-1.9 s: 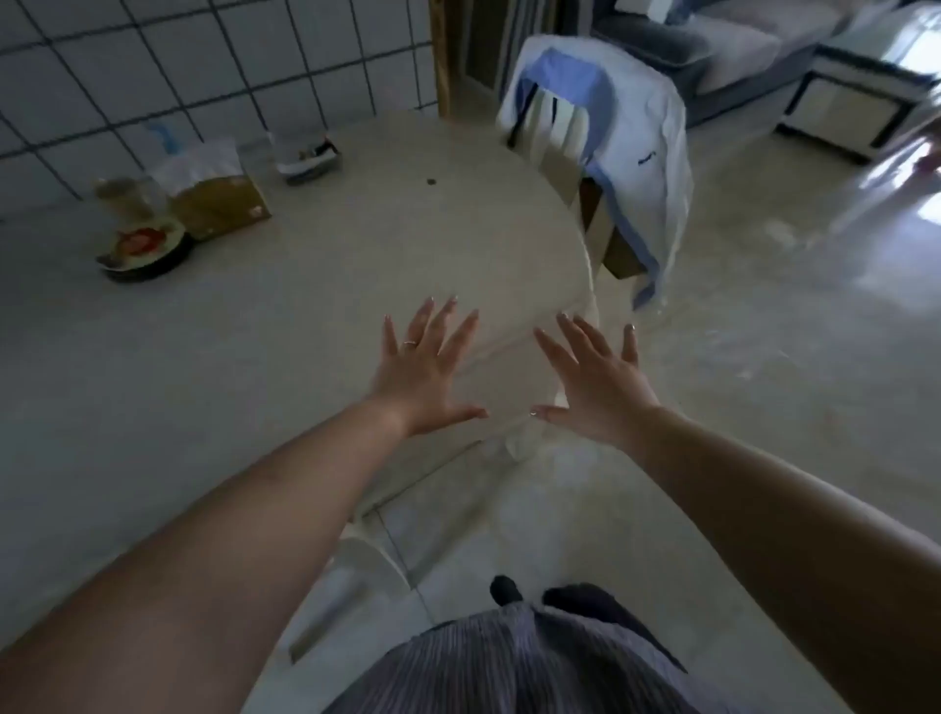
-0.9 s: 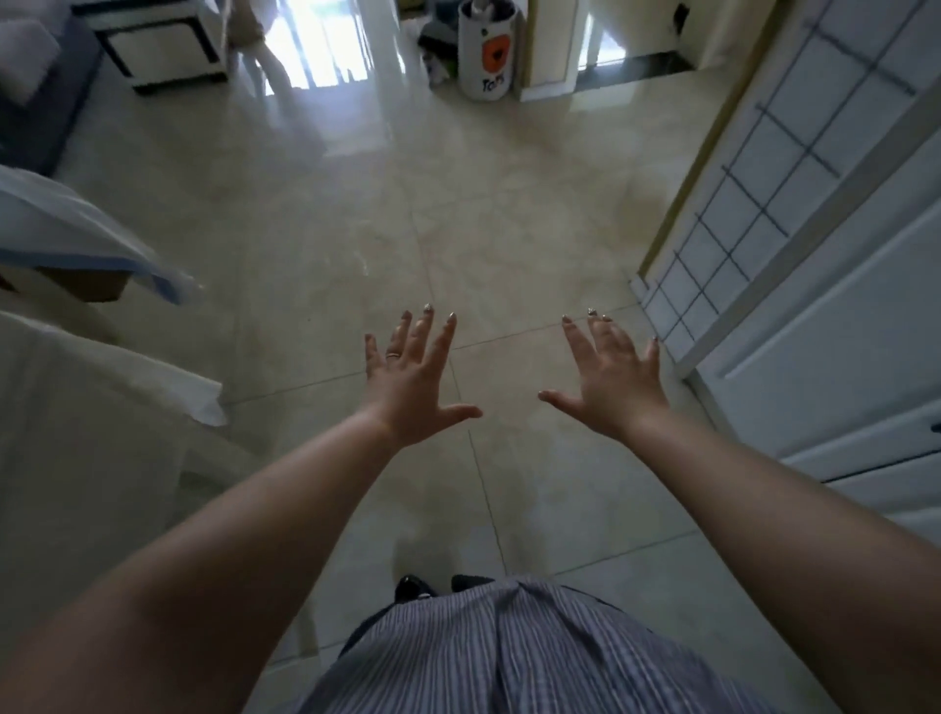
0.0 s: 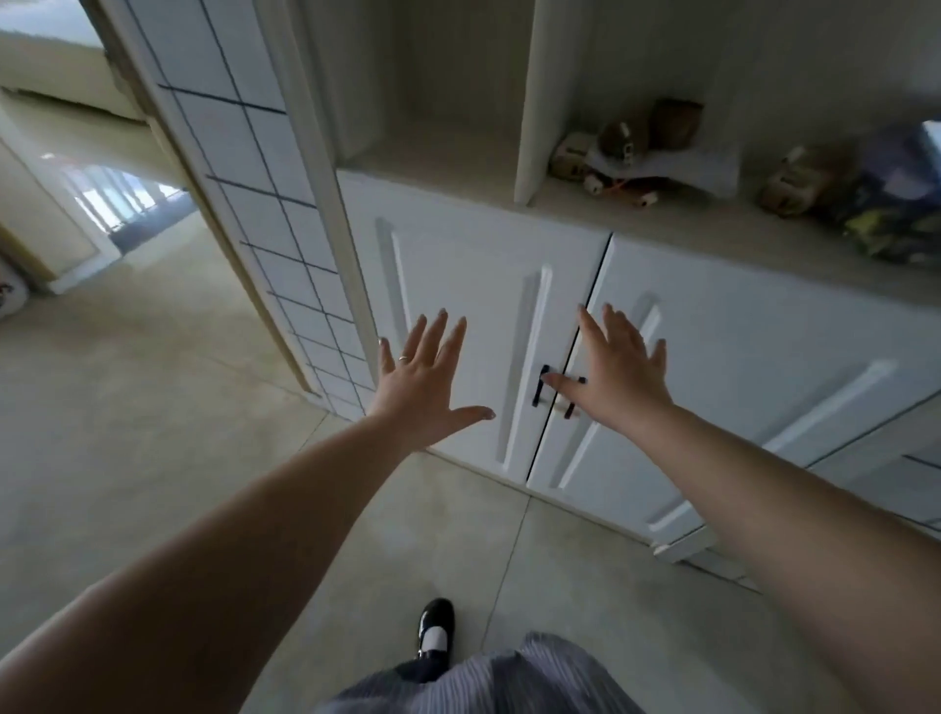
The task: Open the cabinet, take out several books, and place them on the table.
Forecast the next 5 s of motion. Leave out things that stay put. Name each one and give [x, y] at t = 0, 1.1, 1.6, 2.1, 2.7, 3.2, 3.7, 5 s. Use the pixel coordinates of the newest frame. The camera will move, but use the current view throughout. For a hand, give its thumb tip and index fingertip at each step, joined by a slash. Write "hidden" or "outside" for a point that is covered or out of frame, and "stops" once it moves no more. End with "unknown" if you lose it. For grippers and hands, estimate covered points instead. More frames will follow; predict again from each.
white cabinet door with black handle: [468, 321] [455, 292] [435, 321] [403, 348] [319, 325] [293, 309] [287, 316] [280, 333]
left hand: [496, 410]/[460, 312] [560, 274]/[558, 212] [507, 287]/[457, 288] [423, 335]/[403, 328] [164, 330]/[223, 352] [109, 289]/[161, 323] [81, 271]/[127, 308] [451, 289]/[421, 279]
right hand: [544, 371]/[584, 300] [567, 269]/[591, 231] [532, 303]/[522, 295] [420, 371]/[425, 370] [159, 358]/[193, 365] [85, 308]/[118, 325] [157, 326]/[221, 348] [472, 299]/[479, 311]

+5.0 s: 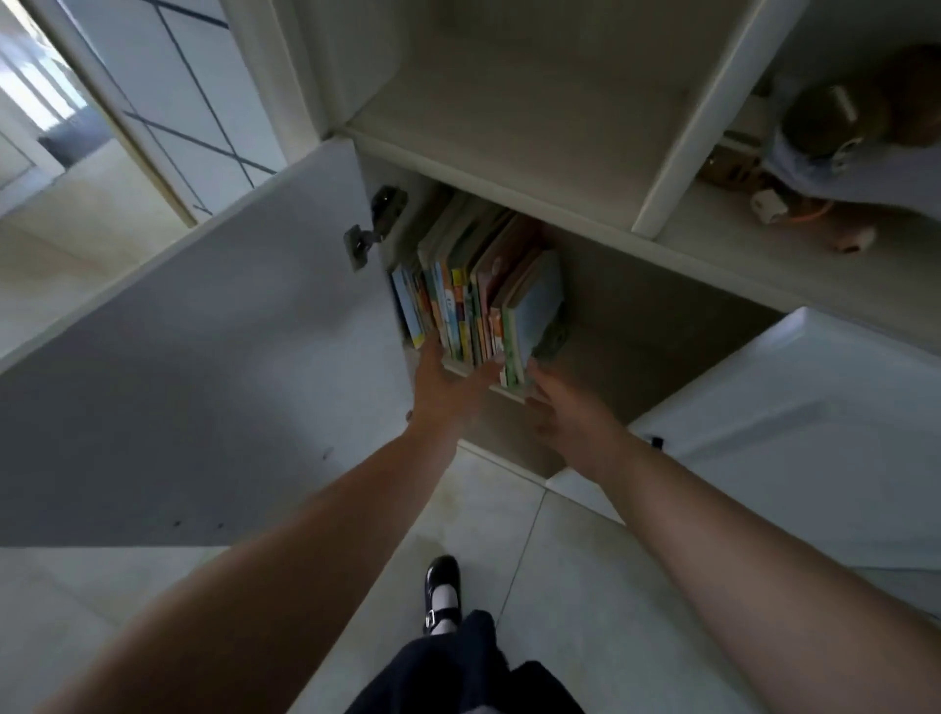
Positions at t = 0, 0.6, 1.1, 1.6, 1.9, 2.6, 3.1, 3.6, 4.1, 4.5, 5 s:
stack of books with blue landscape cover: [518, 302] [518, 302] [518, 295] [523, 291] [532, 289] [540, 351] [478, 474] [383, 630] outside outside hidden
left hand: [499, 355]/[450, 324] [526, 323]/[481, 299] [519, 317]/[471, 300] [518, 333]/[484, 304] [538, 330]/[500, 320] [523, 336]/[510, 328] [431, 461]/[440, 453] [272, 710]/[295, 660] outside unknown
right hand: [527, 361]/[528, 362] [525, 330]/[535, 325] [517, 331]/[518, 312] [528, 336]/[529, 314] [536, 344]/[530, 326] [577, 340]/[609, 317] [527, 451]/[523, 430] [394, 637]/[394, 611] outside outside unknown

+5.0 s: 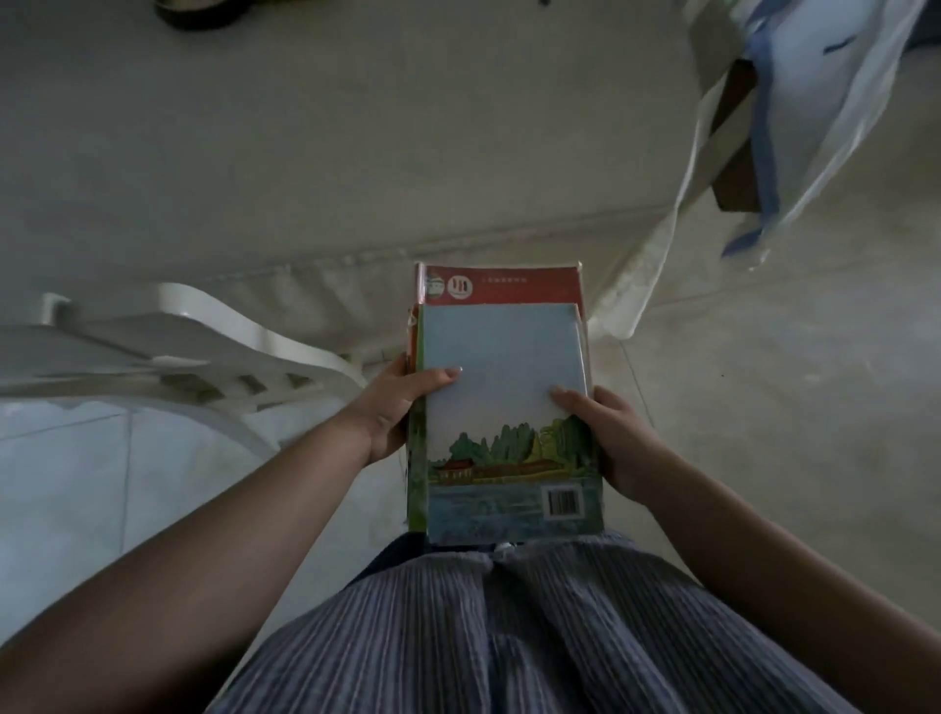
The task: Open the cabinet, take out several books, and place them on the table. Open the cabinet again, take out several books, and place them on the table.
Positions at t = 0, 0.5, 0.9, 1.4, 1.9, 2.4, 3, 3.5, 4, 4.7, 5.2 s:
stack of books with blue landscape cover: [503, 405] [428, 218] [368, 125] [305, 58] [292, 39] [294, 40] [290, 32] [287, 22] [282, 37] [282, 37] hidden
left hand: [461, 375]/[458, 355] [384, 183]/[373, 194] [328, 109]/[314, 121] [270, 43]/[262, 62] [261, 23]/[261, 34] [253, 28]/[232, 43] [257, 50]/[260, 70] [255, 66]/[217, 67] [308, 85]/[271, 69] [520, 220]/[500, 183] [706, 427]/[686, 363]
right hand: [549, 391]/[550, 397] [462, 195]/[469, 210] [366, 84]/[406, 122] [311, 32]/[343, 60] [299, 12]/[330, 54] [321, 27]/[339, 51] [328, 43]/[342, 61] [345, 50]/[374, 56] [370, 105]/[386, 97] [565, 221]/[585, 208] [760, 452]/[792, 439]

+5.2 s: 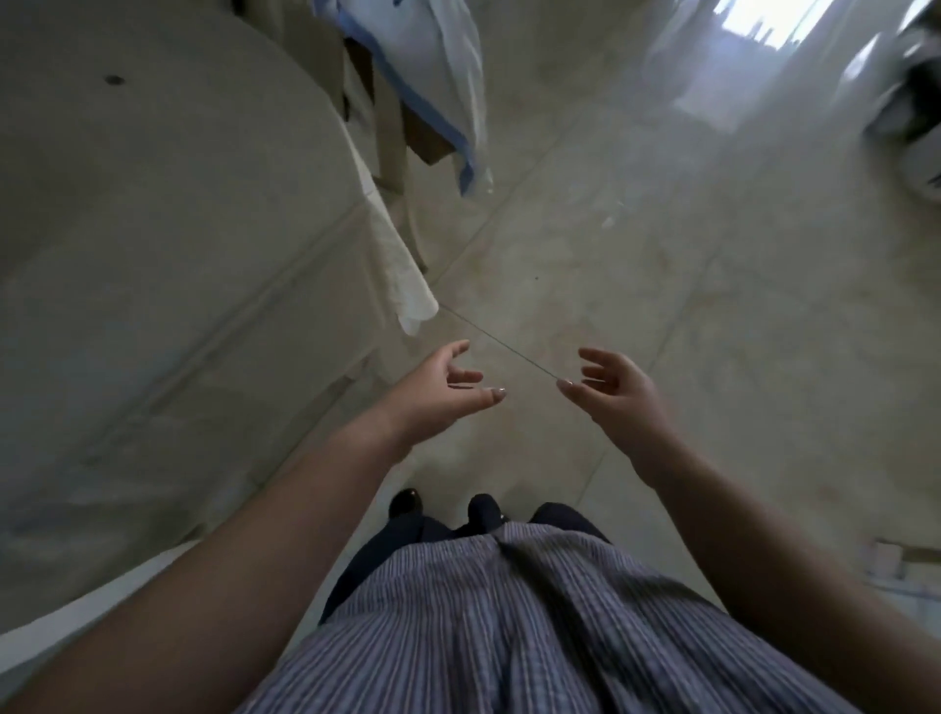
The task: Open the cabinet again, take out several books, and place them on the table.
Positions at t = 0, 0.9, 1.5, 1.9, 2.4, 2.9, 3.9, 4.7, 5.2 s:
left hand: [505, 388]/[468, 337] outside/[732, 633] outside outside outside outside outside outside outside
right hand: [555, 378]/[575, 346] outside outside outside outside outside outside outside outside

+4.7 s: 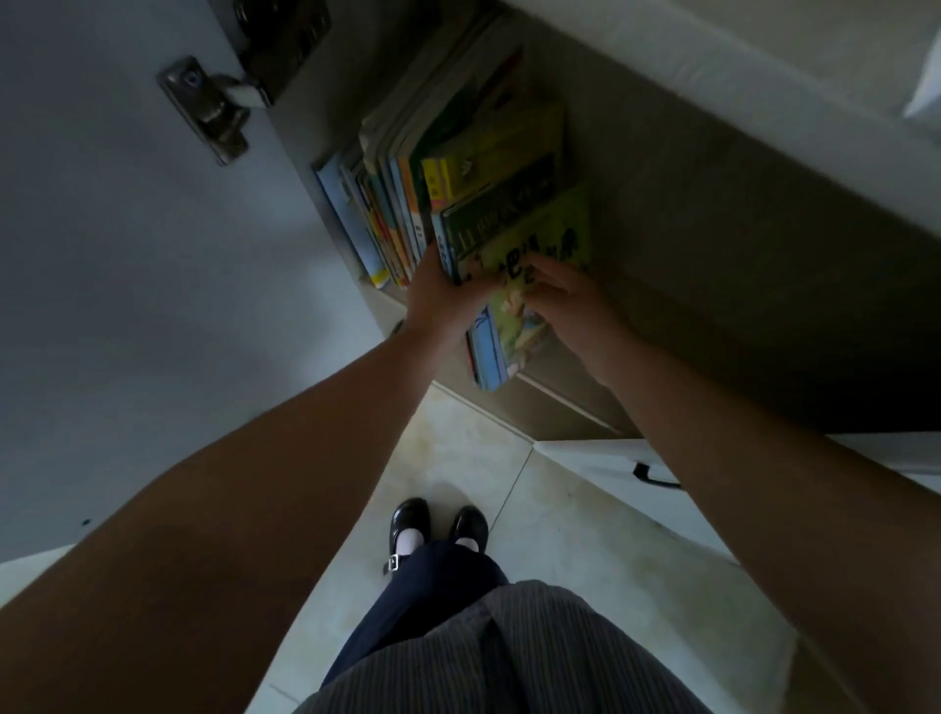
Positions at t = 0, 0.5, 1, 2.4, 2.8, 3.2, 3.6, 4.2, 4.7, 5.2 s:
stack of books with green cartoon cover: [503, 243] [497, 435] [438, 538] outside outside hidden hidden hidden hidden hidden
left hand: [506, 277]/[485, 245] [430, 416]/[439, 404] [335, 573]/[362, 559] unknown
right hand: [526, 301]/[518, 262] [547, 457]/[537, 458] [504, 595]/[514, 557] outside unknown

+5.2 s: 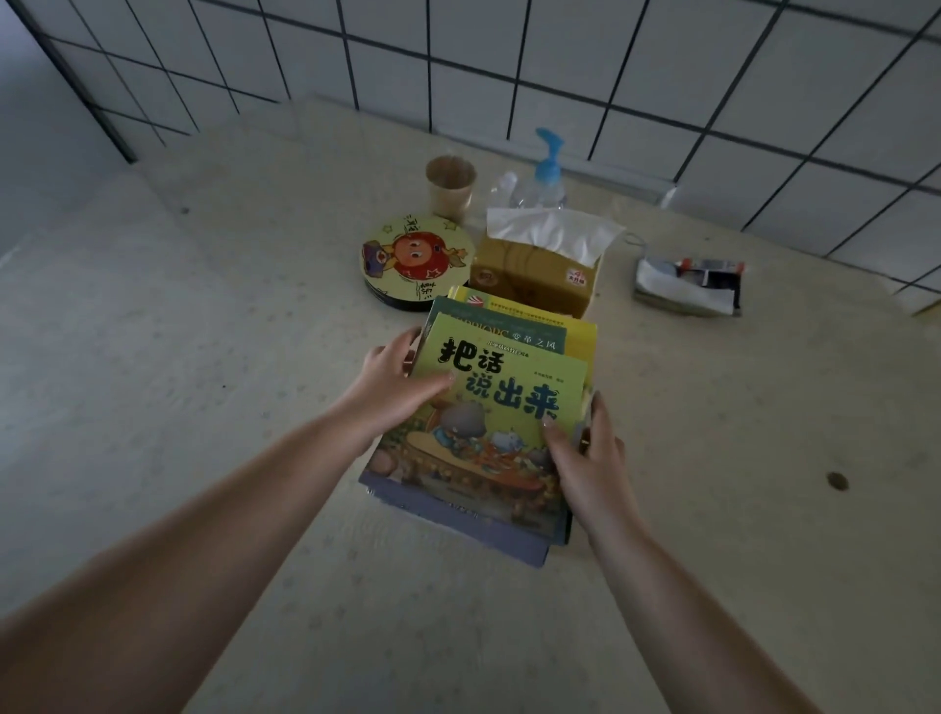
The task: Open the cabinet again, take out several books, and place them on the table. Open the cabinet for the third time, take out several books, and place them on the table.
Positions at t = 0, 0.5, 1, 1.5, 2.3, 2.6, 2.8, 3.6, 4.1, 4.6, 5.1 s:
stack of books with green cartoon cover: [479, 424] [482, 417] [486, 416] [504, 404] [504, 404] [504, 404] [504, 404] hidden hidden hidden hidden
left hand: [463, 370]/[434, 323] [458, 387]/[451, 330] [470, 383]/[448, 329] [394, 468]/[355, 426] outside outside outside unknown
right hand: [544, 411]/[576, 384] [523, 391]/[576, 360] [538, 406]/[547, 393] [539, 485]/[578, 461] outside outside outside unknown

